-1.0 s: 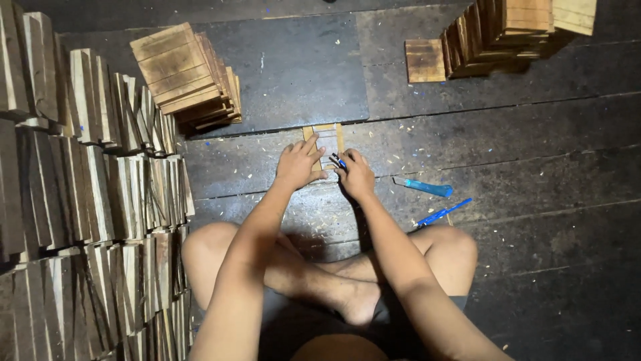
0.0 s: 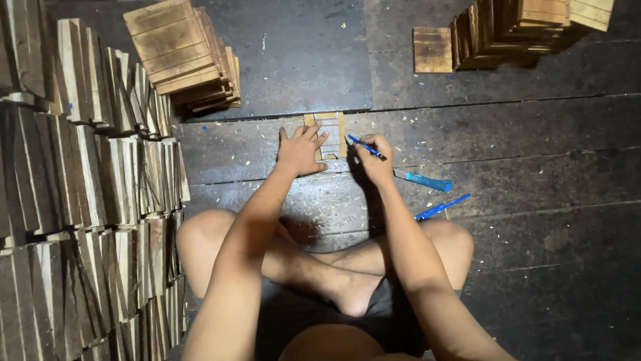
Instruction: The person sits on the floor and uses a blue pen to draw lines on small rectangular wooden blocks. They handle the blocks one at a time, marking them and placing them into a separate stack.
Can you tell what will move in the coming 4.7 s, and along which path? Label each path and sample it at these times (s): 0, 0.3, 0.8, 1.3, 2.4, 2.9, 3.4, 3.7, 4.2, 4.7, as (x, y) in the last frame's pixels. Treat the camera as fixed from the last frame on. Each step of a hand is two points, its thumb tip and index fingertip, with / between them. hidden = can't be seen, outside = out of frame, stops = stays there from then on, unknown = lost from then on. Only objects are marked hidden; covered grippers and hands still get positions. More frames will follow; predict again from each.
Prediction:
blue pen: (367, 147) (362, 142) (355, 129) (352, 140) (323, 133) (312, 135) (317, 95) (378, 160) (344, 180) (342, 182)
left hand: (325, 167)/(327, 136) (335, 156)/(327, 135) (337, 155)/(327, 134) (336, 155)/(327, 134) (353, 136)/(340, 129) (358, 139)/(342, 131) (346, 149)/(349, 151) (334, 153)/(337, 137) (330, 153)/(304, 125) (329, 153)/(302, 127)
right hand: (356, 144)/(361, 142) (352, 139)/(359, 138) (349, 126)/(353, 128) (344, 133)/(353, 140) (318, 139)/(324, 133) (309, 142)/(312, 136) (312, 107)/(313, 101) (369, 153)/(374, 155) (336, 172)/(346, 179) (336, 172)/(345, 181)

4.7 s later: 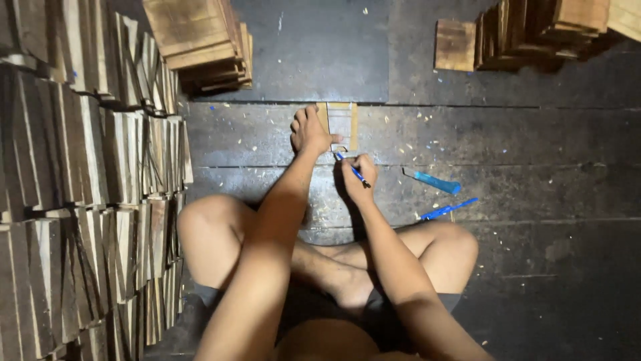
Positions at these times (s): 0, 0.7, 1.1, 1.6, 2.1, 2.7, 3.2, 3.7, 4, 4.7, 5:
blue pen: (353, 170) (352, 163) (351, 162) (360, 112) (351, 95) (363, 87) (357, 87) (355, 94) (384, 138) (360, 172) (368, 186)
small rectangular wooden block: (338, 126) (338, 126) (338, 126) (338, 126) (338, 126) (338, 126) (338, 126) (338, 126) (338, 126) (353, 137) (352, 137)
thin gray marking template: (340, 128) (340, 128) (340, 128) (340, 128) (340, 128) (340, 128) (340, 128) (340, 128) (347, 163) (357, 189) (358, 197)
left hand: (341, 139)/(316, 110) (340, 137)/(316, 112) (341, 137)/(316, 111) (341, 137)/(317, 107) (338, 134)/(333, 114) (337, 134)/(332, 113) (337, 134)/(333, 113) (339, 134)/(333, 115) (353, 161)/(347, 149) (358, 151)/(336, 120) (353, 145)/(344, 124)
right hand: (347, 160)/(356, 169) (346, 152)/(352, 163) (343, 156)/(350, 162) (352, 109)/(358, 111) (340, 97)/(346, 97) (351, 97)/(356, 94) (346, 97)/(352, 95) (339, 96)/(344, 98) (376, 125)/(376, 118) (351, 172)/(357, 167) (356, 189)/(366, 171)

